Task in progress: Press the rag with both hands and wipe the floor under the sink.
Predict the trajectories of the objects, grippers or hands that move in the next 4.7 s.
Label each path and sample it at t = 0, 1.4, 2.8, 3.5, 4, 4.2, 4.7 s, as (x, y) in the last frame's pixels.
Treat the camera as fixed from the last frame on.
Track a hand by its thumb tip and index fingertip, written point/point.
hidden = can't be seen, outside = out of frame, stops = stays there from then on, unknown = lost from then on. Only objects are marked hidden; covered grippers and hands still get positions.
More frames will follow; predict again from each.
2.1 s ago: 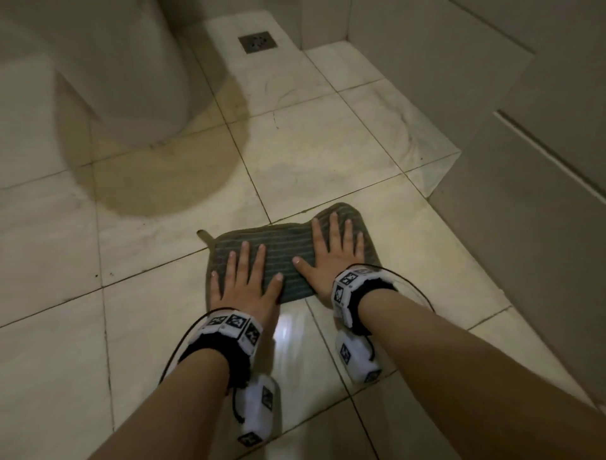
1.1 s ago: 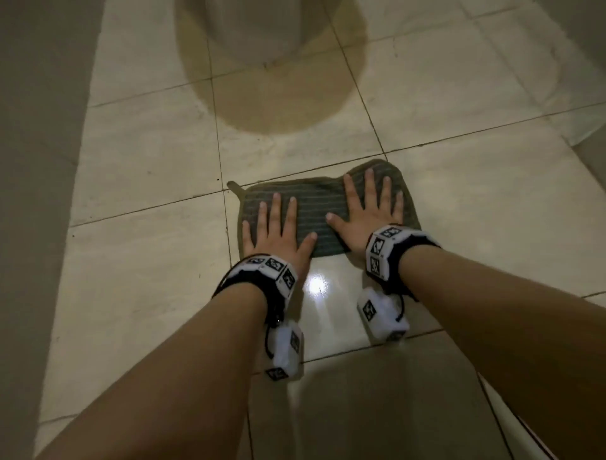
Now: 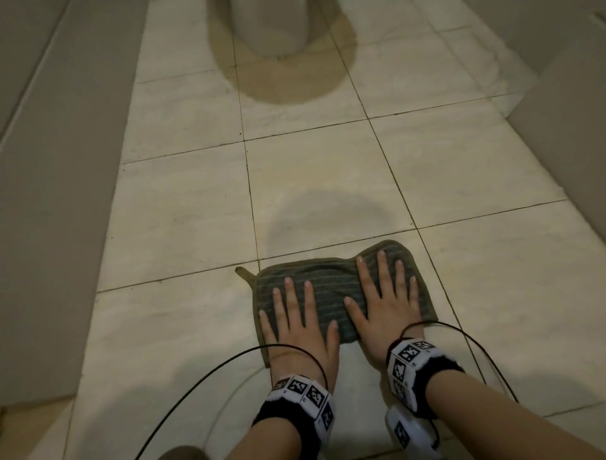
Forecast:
green striped rag: (338, 299) (337, 264) (360, 268) (376, 251) (324, 181) (263, 169) (183, 172)
left hand: (334, 324)/(306, 294) (332, 268)/(302, 242) (348, 270)/(319, 241) (375, 254)/(350, 219) (318, 185)/(302, 157) (258, 173)/(241, 150) (180, 176)/(160, 155)
right hand: (349, 296)/(364, 257) (350, 262)/(365, 231) (375, 264)/(388, 232) (388, 249)/(411, 220) (332, 179)/(355, 156) (269, 166)/(290, 143) (188, 171)/(206, 146)

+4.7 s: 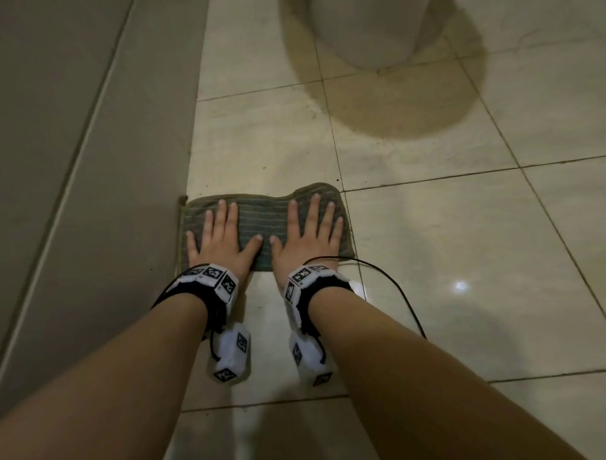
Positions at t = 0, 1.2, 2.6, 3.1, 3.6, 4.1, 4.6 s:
green striped rag: (263, 230) (258, 240) (282, 279) (273, 233) (299, 372) (270, 234) (273, 348)
left hand: (259, 236)/(233, 204) (247, 238)/(222, 200) (269, 279)/(208, 255) (269, 231)/(199, 211) (292, 362)/(197, 334) (266, 237)/(197, 213) (257, 349)/(187, 311)
right hand: (273, 234)/(297, 198) (257, 246)/(285, 208) (290, 298)/(319, 251) (277, 246)/(302, 203) (309, 395)/(331, 348) (281, 230)/(297, 201) (289, 361)/(304, 325)

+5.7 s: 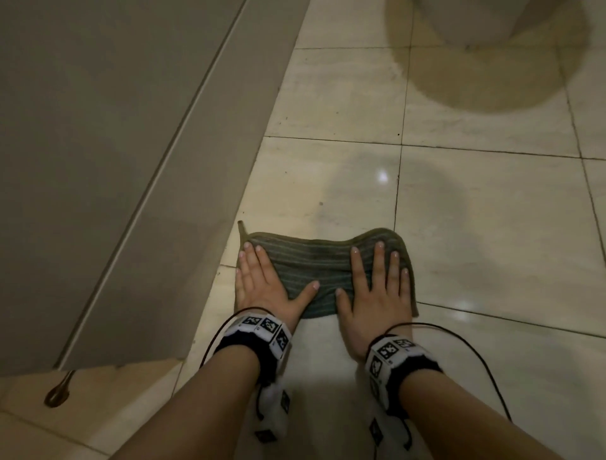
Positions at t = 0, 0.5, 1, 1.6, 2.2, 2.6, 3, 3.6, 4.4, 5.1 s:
green striped rag: (322, 278) (292, 366) (472, 430) (313, 400) outside outside (523, 338) outside outside outside
left hand: (317, 281)/(255, 245) (284, 368)/(220, 321) (470, 437)/(373, 366) (287, 395)/(241, 351) outside/(380, 409) outside/(399, 398) (495, 329)/(442, 287) outside outside outside
right hand: (342, 286)/(363, 248) (310, 399)/(331, 350) (503, 444)/(536, 397) (330, 420)/(362, 370) outside/(526, 456) outside/(533, 449) (567, 353)/(599, 321) outside outside outside

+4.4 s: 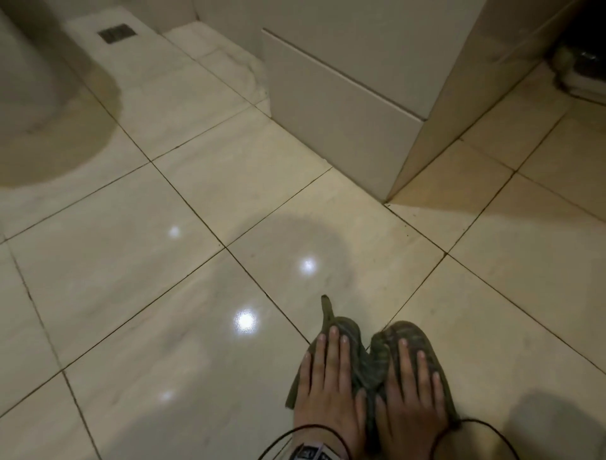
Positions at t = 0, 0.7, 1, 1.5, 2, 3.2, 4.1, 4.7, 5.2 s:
green striped rag: (367, 379) (340, 289) (229, 302) (204, 354) (201, 353) outside outside (470, 426) (469, 454)
left hand: (365, 398)/(343, 351) (314, 285)/(285, 251) (203, 308)/(162, 286) (181, 371)/(118, 377) (187, 372)/(151, 347) outside/(317, 447) outside (481, 433)/(435, 352) (482, 457)/(435, 369)
right hand: (375, 382)/(384, 361) (357, 291)/(380, 260) (248, 296)/(260, 257) (223, 340)/(222, 294) (209, 342)/(213, 294) outside outside (489, 454)/(529, 436) outside

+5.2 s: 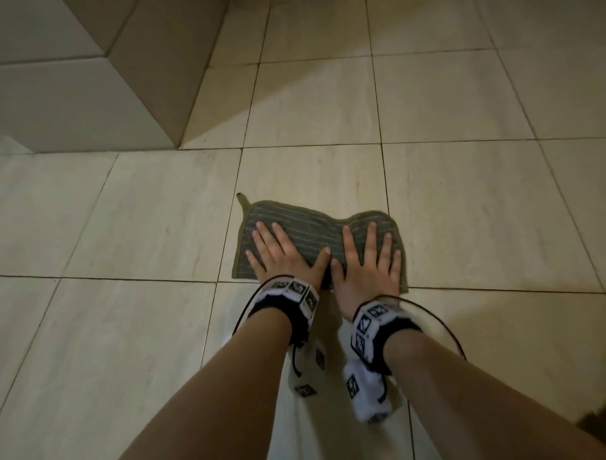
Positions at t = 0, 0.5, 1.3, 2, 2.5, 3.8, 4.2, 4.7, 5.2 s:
green striped rag: (320, 249) (326, 343) (330, 174) (325, 251) (323, 283) (322, 282) (304, 340) outside (341, 370)
left hand: (328, 244)/(271, 221) (325, 352)/(279, 320) (339, 176)/(292, 157) (340, 253)/(289, 225) (335, 292)/(291, 249) (309, 258)/(285, 220) (285, 334)/(250, 294) outside/(245, 439) (328, 370)/(282, 327)
right hand: (334, 255)/(351, 222) (344, 347)/(354, 323) (345, 174)/(356, 149) (342, 259)/(352, 233) (338, 295)/(351, 267) (333, 300)/(347, 264) (327, 354)/(341, 309) outside/(355, 457) (357, 385)/(367, 338)

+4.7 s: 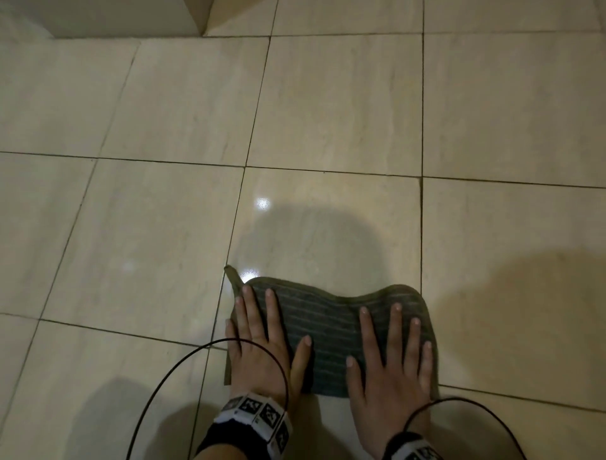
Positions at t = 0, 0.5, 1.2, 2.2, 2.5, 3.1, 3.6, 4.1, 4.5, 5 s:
green striped rag: (331, 341) (361, 245) (395, 228) (452, 240) (553, 236) (327, 238) (482, 280) (368, 290) (482, 333) (409, 316)
left hand: (305, 330)/(269, 300) (349, 242)/(307, 205) (392, 224)/(362, 183) (453, 226)/(405, 189) (548, 235)/(511, 188) (322, 228)/(285, 196) (467, 279)/(442, 236) (344, 278)/(317, 243) (460, 328)/(437, 284) (384, 302)/(354, 264)
right hand: (353, 349)/(366, 316) (375, 256)/(388, 220) (402, 244)/(413, 212) (479, 236)/(502, 197) (571, 237)/outside (347, 238)/(357, 200) (501, 278)/(527, 242) (390, 296)/(403, 255) (506, 337)/(532, 296) (438, 322)/(446, 280)

